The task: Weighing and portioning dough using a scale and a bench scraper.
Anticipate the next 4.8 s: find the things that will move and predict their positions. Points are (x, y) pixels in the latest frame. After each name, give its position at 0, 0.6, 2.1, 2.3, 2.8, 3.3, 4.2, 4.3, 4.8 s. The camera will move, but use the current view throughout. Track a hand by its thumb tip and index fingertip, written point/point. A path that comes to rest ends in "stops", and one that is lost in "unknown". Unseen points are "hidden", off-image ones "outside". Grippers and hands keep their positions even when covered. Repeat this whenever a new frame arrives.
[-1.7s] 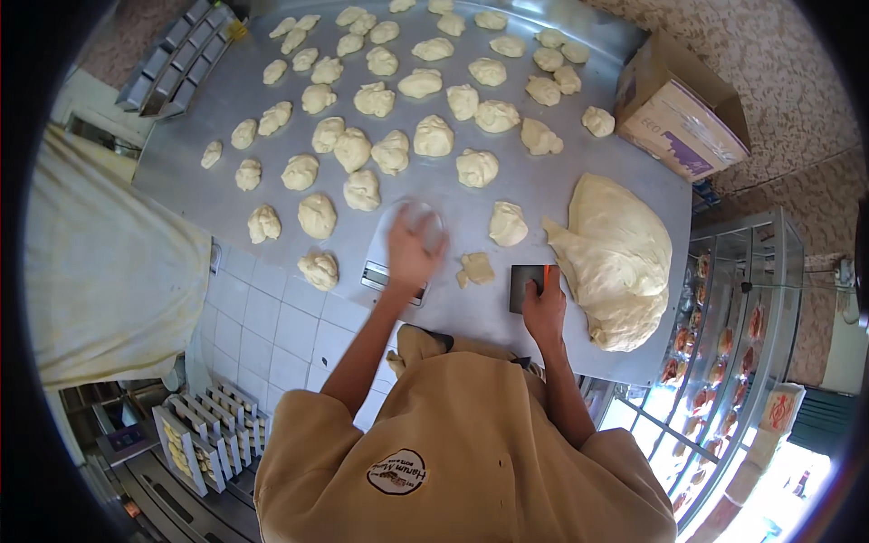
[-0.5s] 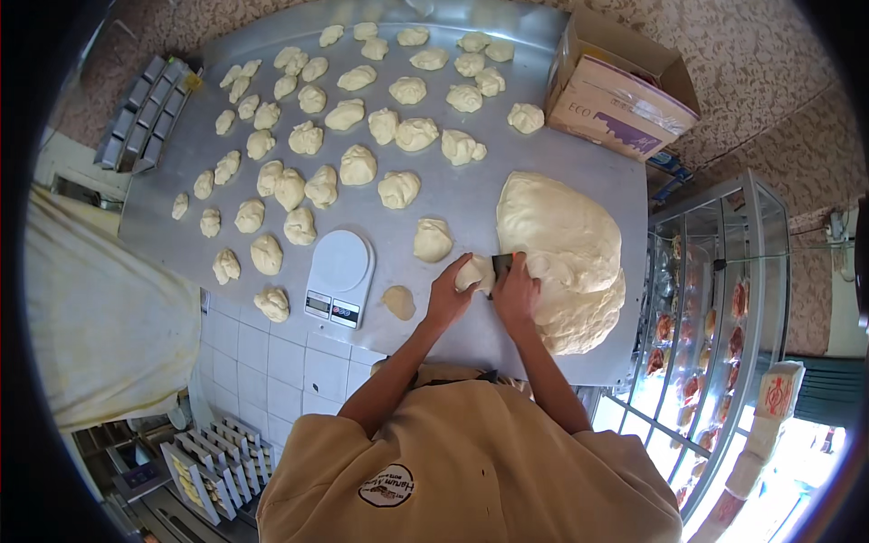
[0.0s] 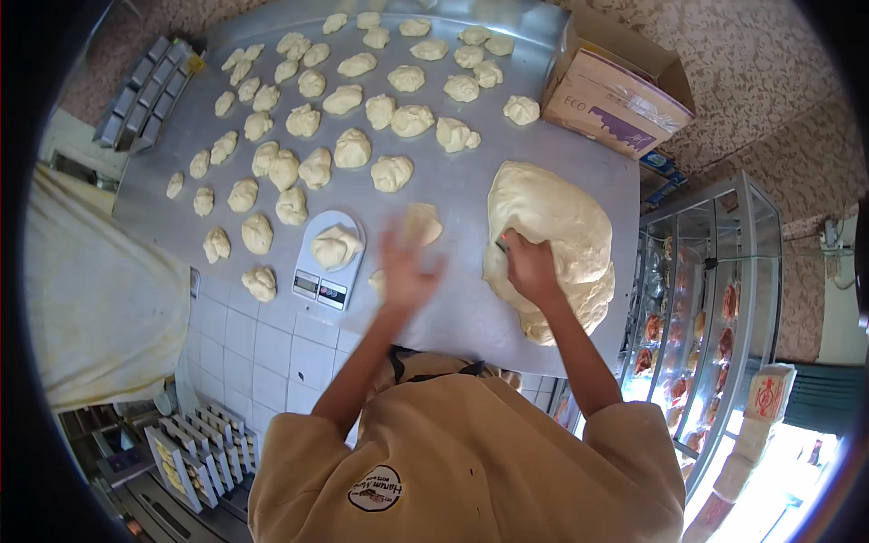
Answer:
metal bench scraper with orange handle: (504, 243) (514, 268) (453, 267) (467, 275) (449, 286) (397, 293) (462, 294) (457, 293) (409, 291)
round dough portion: (335, 247) (335, 247) (330, 234) (325, 235) (334, 234) (379, 297) (342, 240) (342, 240) (326, 225)
flattened dough lump: hidden (488, 292) (440, 287) stops
small dough scrap: (379, 282) (379, 282) (379, 282) (389, 276) (396, 271) (396, 271) (396, 271) (398, 272) (391, 275)
left hand: (439, 259)/(424, 221) (483, 311)/(485, 275) (359, 261)/(336, 250) (394, 295)/(397, 276) (348, 247)/(342, 217) (383, 303)/(383, 287) (401, 303)/(403, 285) (408, 287)/(407, 272) (309, 220)/(294, 204)
right hand: (514, 253)/(516, 236) (519, 274)/(528, 258) (458, 265)/(469, 250) (474, 273)/(487, 258) (452, 282)/(464, 269) (402, 292)/(405, 279) (465, 288)/(478, 276) (462, 290)/(475, 278) (412, 289)/(421, 272)

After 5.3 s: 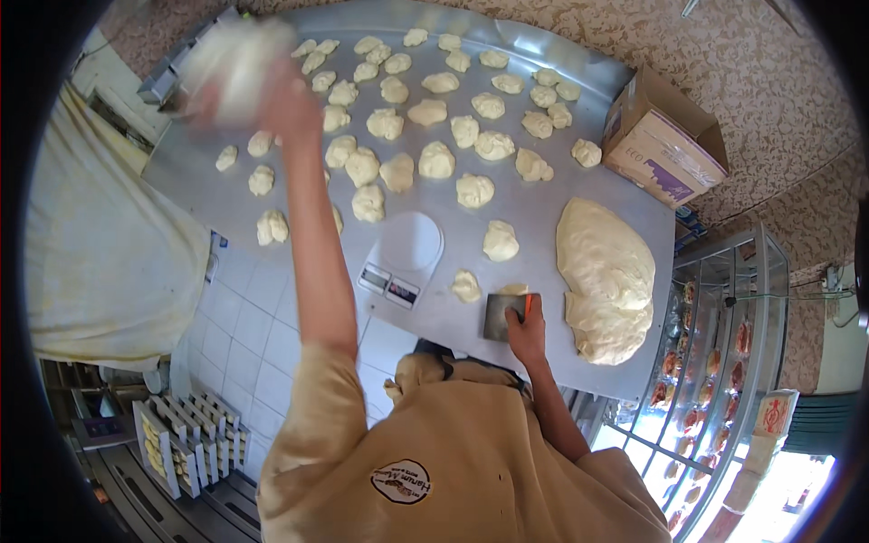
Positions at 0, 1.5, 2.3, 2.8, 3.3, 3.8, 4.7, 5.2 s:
metal bench scraper with orange handle: (506, 316) (611, 207) (573, 248) (557, 293) (517, 302) (549, 303) (587, 219) (552, 251)
round dough portion: (240, 68) (358, 28) stops
round dough portion: hidden (531, 229) (408, 239) (411, 237) (422, 276) (174, 365) (382, 31) (382, 31)
round dough portion: hidden hidden hidden hidden hidden hidden (568, 246) (508, 254)
left hand: (314, 50)/(284, 41) (533, 238)/(533, 213) (437, 270)/(431, 238) (469, 294)/(473, 269) (411, 265)/(428, 250) (248, 394)/(174, 382) (570, 255)/(575, 225) (518, 258)/(507, 227)
right hand: (511, 314)/(520, 301) (609, 211)/(624, 198) (578, 248)/(591, 239) (564, 293)/(578, 281) (518, 306)/(532, 294) (550, 305)/(563, 295) (581, 231)/(589, 221) (555, 252)/(570, 241)

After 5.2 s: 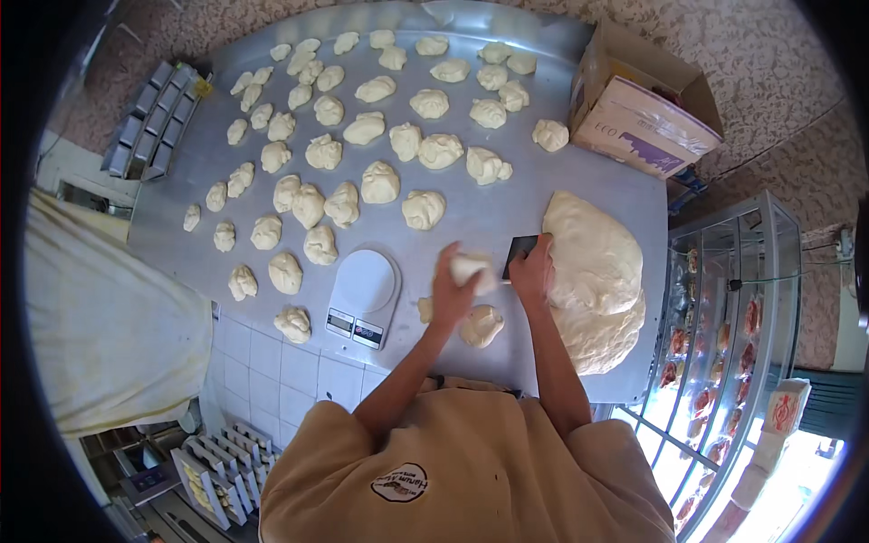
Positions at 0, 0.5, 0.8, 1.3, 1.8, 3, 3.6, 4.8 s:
metal bench scraper with orange handle: (523, 255) (528, 290) (507, 309) (428, 299) (530, 285) (552, 288) (448, 328) (479, 324)
round dough portion: (471, 270) (361, 280) (361, 280) (409, 316) (359, 269) (360, 271) (425, 336) (372, 294)
left hand: (480, 276)/(463, 245) (450, 334)/(445, 301) (439, 335)/(443, 309) (415, 327)/(405, 295) (377, 289)/(352, 286) (472, 290)/(479, 255) (430, 342)/(425, 324) (427, 315)/(428, 290)
right hand: (526, 256)/(541, 241) (532, 291)/(549, 276) (507, 310)/(522, 295) (436, 312)/(435, 292) (530, 289)/(543, 271) (556, 288)/(573, 277) (452, 331)/(459, 316) (480, 322)/(496, 310)

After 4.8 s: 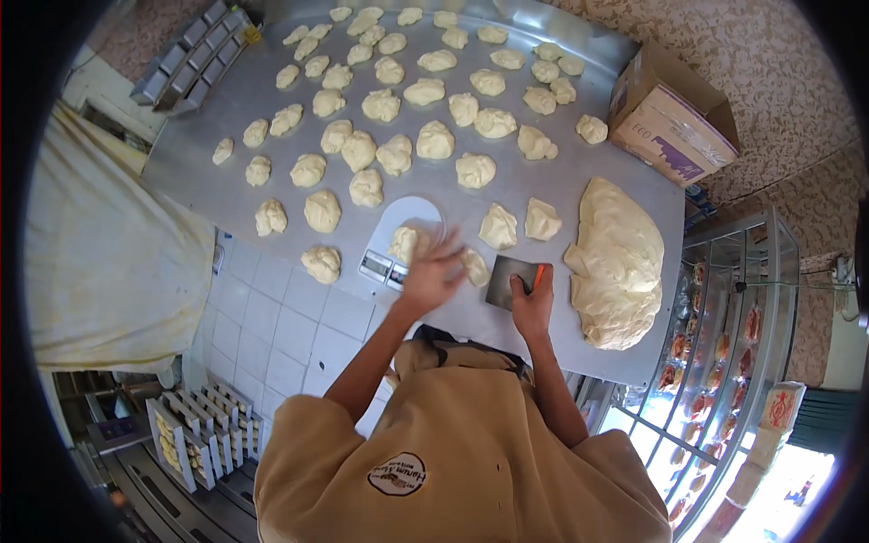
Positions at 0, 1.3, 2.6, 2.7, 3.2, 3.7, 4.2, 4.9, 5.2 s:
metal bench scraper with orange handle: (515, 282) (573, 254) (568, 264) (581, 269) (566, 281) (486, 290) (476, 271) (518, 282) (524, 289)
round dough portion: (407, 244) (399, 218) (399, 218) (399, 218) (398, 215) (455, 295) (439, 280) (400, 226) (405, 223)
left hand: (459, 272)/(465, 247) (419, 246)/(401, 234) (532, 287)/(539, 254) (531, 276)/(533, 242) (413, 236)/(420, 210) (462, 299)/(459, 284) (445, 271)/(443, 247) (478, 275)/(482, 265) (432, 244)/(432, 225)
right hand: (516, 280)/(531, 270) (577, 260)/(586, 247) (565, 282)/(579, 274) (584, 271)/(599, 260) (572, 281)/(586, 268) (493, 291)/(501, 273) (481, 268)/(489, 251) (521, 279)/(534, 266) (525, 286)/(538, 273)

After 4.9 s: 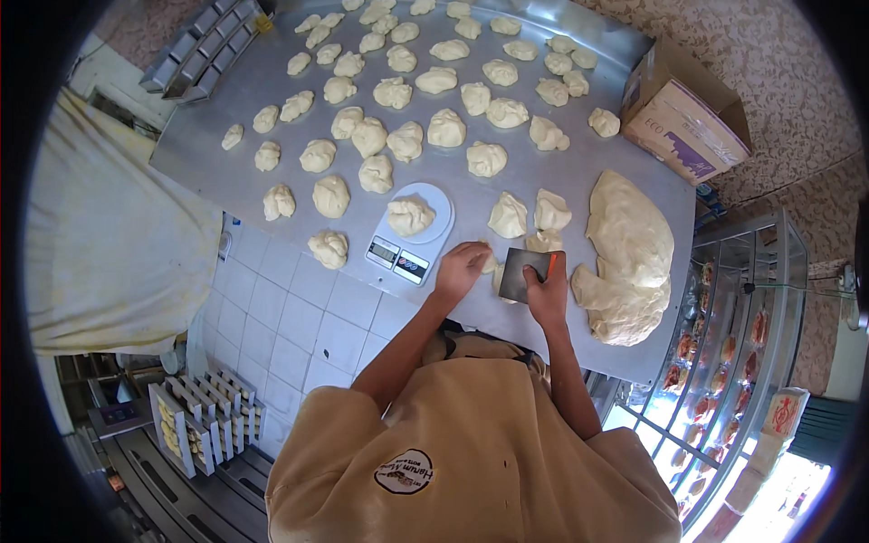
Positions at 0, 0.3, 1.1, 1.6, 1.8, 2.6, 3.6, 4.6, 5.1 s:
metal bench scraper with orange handle: (527, 274) (532, 281) (555, 297) (579, 297) (576, 289) (533, 294) (478, 245) (525, 280) (498, 243)
round dough portion: (410, 214) (415, 212) (590, 80) (609, 59) stops
folded dough portion: (508, 214) (508, 214) (508, 214) (498, 220) (424, 215) (426, 217) (430, 226) (414, 212) (476, 259)
left hand: (487, 266)/(491, 256) (442, 233)/(442, 214) (584, 136)/(551, 91) (494, 232)/(498, 205) (439, 229)/(433, 202) (437, 230)/(442, 202) (449, 240)/(439, 203) (419, 220)/(418, 196) (478, 259)/(486, 232)
right hand: (530, 271)/(543, 258) (533, 278)/(547, 266) (560, 294)/(573, 285) (582, 294)/(595, 287) (580, 287)/(592, 279) (535, 290)/(547, 277) (481, 246)/(490, 232) (527, 278)/(539, 266) (498, 245)/(509, 230)

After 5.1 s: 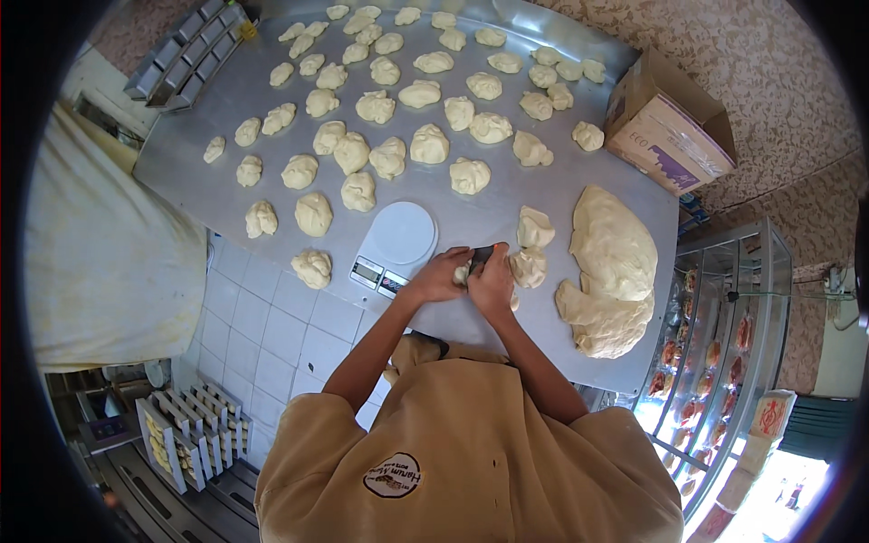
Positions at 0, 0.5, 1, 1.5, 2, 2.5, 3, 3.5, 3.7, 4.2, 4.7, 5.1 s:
metal bench scraper with orange handle: (482, 258) (522, 264) (515, 285) (469, 264) (456, 249) (515, 262) (543, 272) (580, 301) (584, 298) (560, 292) (497, 285) (459, 253)
folded dough portion: (460, 274) (400, 234) (405, 231) (417, 249) (329, 328) (207, 449) (299, 16) (299, 16) (299, 16) (299, 16) (299, 16) hidden
angular dough chunk: (535, 227) (535, 227) (535, 227) (535, 227) (535, 227) (535, 227) (535, 227) (493, 228) (406, 239) (404, 239) (382, 218) (447, 270)
left hand: (462, 275)/(470, 247) (429, 260)/(410, 234) (446, 280)/(464, 258) (421, 253)/(416, 234) (454, 295)/(453, 267) (302, 313)/(233, 287) (492, 193)/(491, 150) (488, 237)/(482, 227) (413, 247)/(403, 238) (468, 278)/(476, 261) (401, 231)/(396, 212) (456, 281)/(449, 264)
right hand: (482, 260)/(493, 245) (530, 264)/(542, 252) (521, 283)/(533, 269) (478, 272)/(482, 254) (458, 261)/(463, 244) (517, 264)/(527, 246) (551, 278)/(563, 263) (591, 300)/(603, 291) (592, 299)/(603, 290) (564, 289)/(575, 277) (504, 286)/(511, 269) (466, 261)/(470, 245)

